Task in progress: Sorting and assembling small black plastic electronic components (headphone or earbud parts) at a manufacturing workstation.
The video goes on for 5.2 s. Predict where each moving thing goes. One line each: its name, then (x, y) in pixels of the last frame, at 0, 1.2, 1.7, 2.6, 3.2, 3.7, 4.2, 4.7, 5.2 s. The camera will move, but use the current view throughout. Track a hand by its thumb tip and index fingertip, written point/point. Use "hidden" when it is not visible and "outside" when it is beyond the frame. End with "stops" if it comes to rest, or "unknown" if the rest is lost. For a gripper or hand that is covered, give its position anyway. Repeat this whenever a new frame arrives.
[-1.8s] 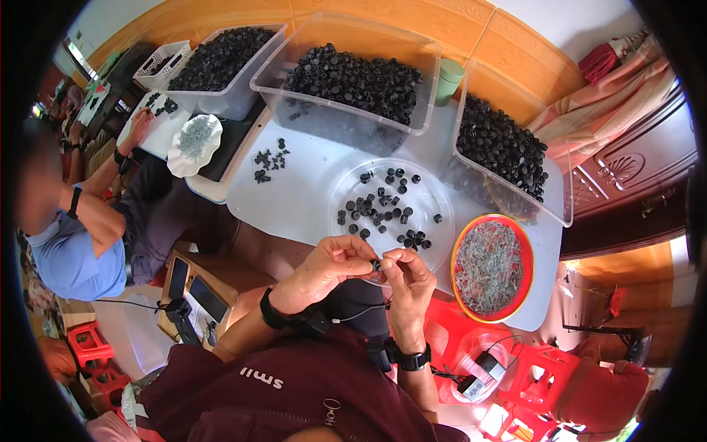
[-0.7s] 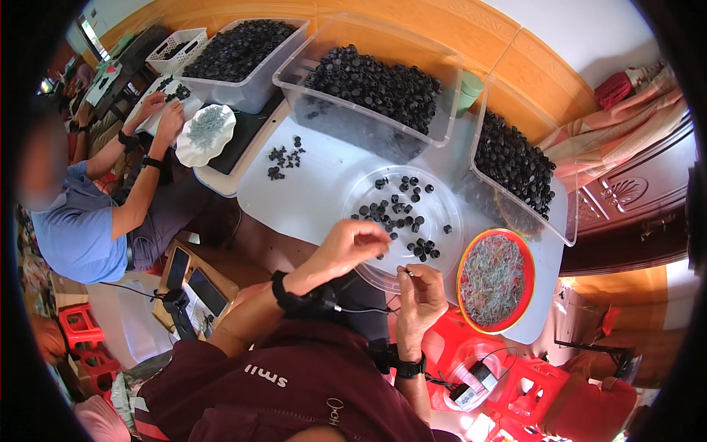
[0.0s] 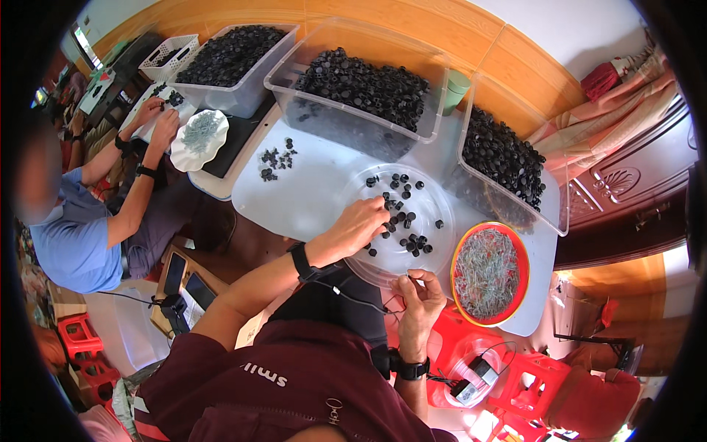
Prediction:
small black plastic insert: (410, 276) (393, 277) (371, 267) (372, 279) (373, 285) (372, 286) hidden hidden hidden
round black plastic cap: hidden (392, 230) (363, 255) (368, 275) (368, 280) (368, 280) (368, 281) (368, 281) (367, 287)
left hand: (381, 229)/(384, 223) (384, 231)/(390, 225) (354, 252)/(367, 243) (357, 278)/(372, 267) (356, 281)/(369, 271) (357, 283)/(372, 266) (357, 282)/(369, 271) (355, 278)/(368, 270) (362, 286)/(373, 279)
right hand: (402, 279)/(411, 273) (385, 281)/(395, 274) (367, 278)/(376, 266) (365, 286)/(377, 279) (364, 290)/(380, 287) stops

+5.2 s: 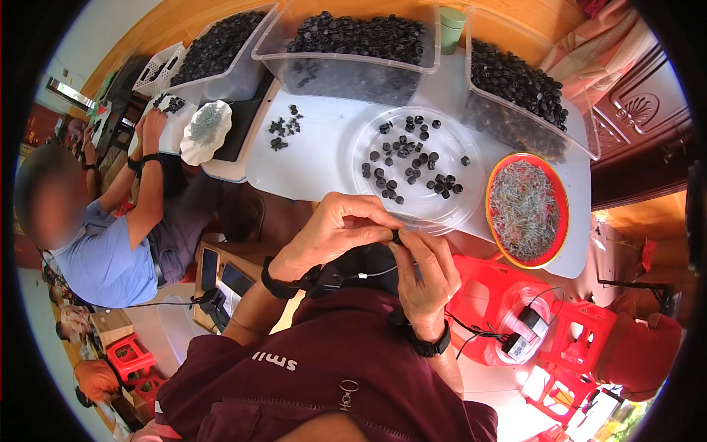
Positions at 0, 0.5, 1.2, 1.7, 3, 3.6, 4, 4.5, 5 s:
round black plastic cap: (395, 235) (396, 229) (400, 216) (388, 209) (374, 213) (390, 223) (400, 208) hidden hidden
left hand: (389, 235)/(400, 226) (389, 230)/(396, 224) (383, 219)/(401, 211) (371, 214)/(386, 201) (364, 206)/(382, 198) (341, 171)/(348, 167) (336, 160)/(336, 153) stops
right hand: (395, 240)/(406, 231) (392, 237)/(404, 228) (393, 220)/(405, 216) (377, 217)/(392, 202) (363, 230)/(378, 203) (372, 229)/(391, 207) (386, 217)/(403, 191) (435, 126)/(435, 106) (403, 142)/(396, 130)

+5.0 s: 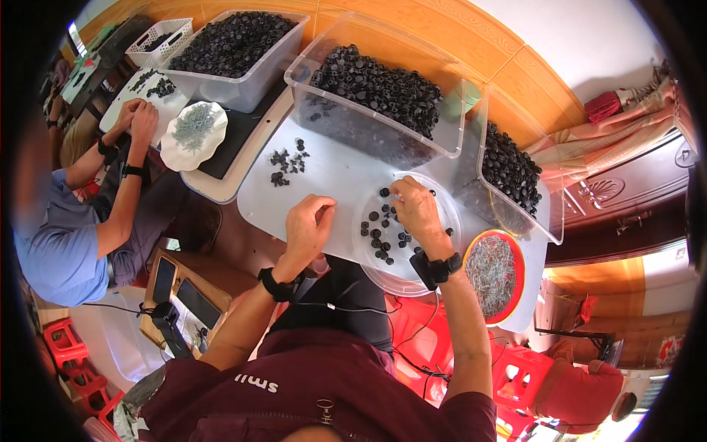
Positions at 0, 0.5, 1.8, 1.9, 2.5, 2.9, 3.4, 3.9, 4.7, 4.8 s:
small black plastic insert: hidden (390, 194) (388, 282) (387, 281) (388, 281) (385, 281) (385, 282) (392, 283) (391, 287) (391, 289)
thin metal wire pin: hidden hidden hidden hidden hidden (477, 285) (480, 283) (420, 285) (394, 291) (394, 292)
left hand: (332, 209)/(332, 205) (331, 208)/(332, 205) (382, 279)/(388, 274) (380, 276)/(387, 271) (380, 273)/(386, 271) (379, 275)/(385, 273) (379, 275)/(385, 272) (385, 278)/(392, 273) (386, 286)/(391, 280) (387, 289)/(391, 283)
right hand: (396, 201)/(393, 189) (385, 196)/(387, 189) (427, 283)/(437, 273) (454, 281)/(462, 273) (472, 278)/(476, 275) (470, 277)/(474, 272) (489, 275)/(488, 273) (428, 288)/(429, 281) (397, 294)/(402, 288) (396, 295)/(402, 290)

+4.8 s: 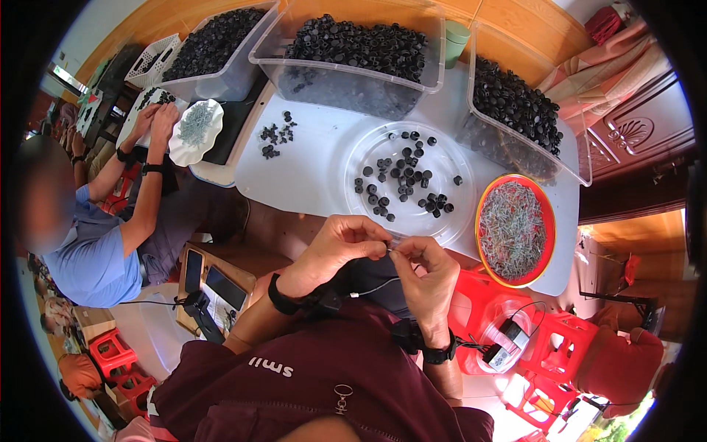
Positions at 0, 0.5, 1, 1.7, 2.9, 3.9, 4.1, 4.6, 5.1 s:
small black plastic insert: (388, 246) (387, 251) (387, 250) (406, 254) (403, 254) (397, 240) (390, 239) stops
round black plastic cap: hidden hidden hidden hidden (396, 199) (384, 224) (381, 230) stops
left hand: (383, 247)/(389, 240) (378, 248)/(386, 243) (379, 244)/(386, 240) (380, 205)/(390, 197) (392, 207)/(398, 195) (376, 225)/(388, 214) (371, 229)/(381, 217) (371, 231)/(381, 221) (376, 239)/(383, 227)
right hand: (395, 253)/(401, 247) (394, 259)/(399, 253) (389, 255)/(397, 249) (405, 259)/(412, 252) (398, 259)/(405, 252) (392, 251)/(402, 235) (388, 249)/(395, 233) stops

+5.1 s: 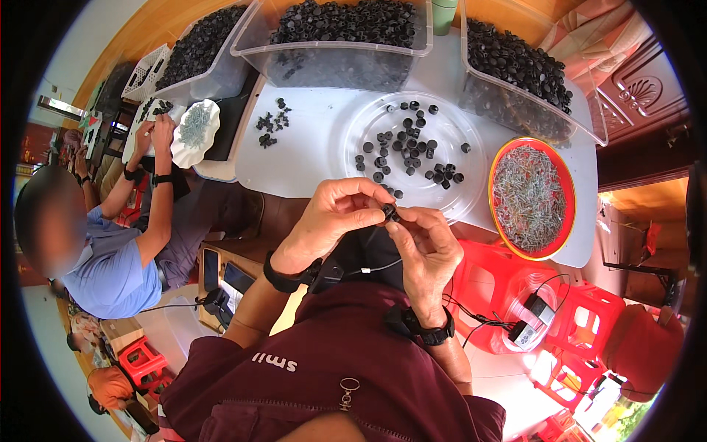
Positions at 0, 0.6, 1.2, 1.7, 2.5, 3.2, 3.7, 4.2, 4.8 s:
round black plastic cap: (389, 210) (390, 216) (390, 222) (393, 225) (393, 224) (393, 230) (391, 221) (394, 218) (397, 214)
left hand: (381, 217)/(387, 203) (379, 224)/(386, 206) (377, 222)/(387, 209) (380, 222)/(392, 210) (382, 225)/(392, 212) (383, 233)/(395, 221) (382, 221)/(390, 216) (384, 219)/(397, 211) (379, 216)/(396, 209)
right hand: (391, 227)/(400, 212) (393, 230)/(405, 223) (389, 236)/(403, 229) (394, 237)/(406, 230) (395, 235)/(406, 228) (393, 236)/(402, 229) (388, 231)/(399, 222) (390, 226)/(401, 220) (391, 218)/(403, 216)

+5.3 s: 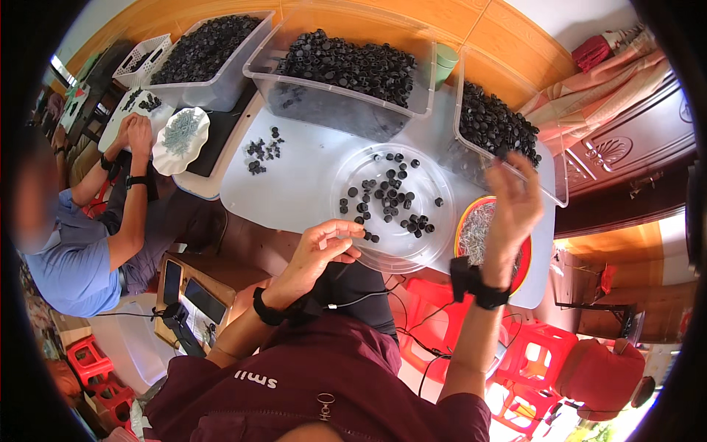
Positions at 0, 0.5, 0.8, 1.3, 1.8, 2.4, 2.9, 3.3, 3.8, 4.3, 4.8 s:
small black plastic insert: hidden hidden (388, 219) (384, 219) (384, 217) (377, 223) (370, 229) (365, 235) (349, 230) (353, 231) (354, 233)
left hand: (349, 239)/(360, 224) (339, 237)/(348, 235) (272, 373)/(296, 375) (293, 382)/(302, 386) (283, 329)/(273, 329) (366, 244)/(364, 238) (369, 246)/(367, 237) (356, 239)/(356, 227) (348, 237)/(348, 223) (348, 233)/(354, 220) (349, 235)/(355, 224)
right hand: (492, 172)/(506, 159) (391, 227)/(394, 220) (386, 225)/(391, 216) (383, 221)/(387, 217) (382, 219)/(386, 214) (370, 252)/(377, 236) (374, 254)/(378, 236) (447, 256)/(453, 242) (487, 255)/(490, 253) (499, 250)/(497, 248) (504, 250)/(502, 249)

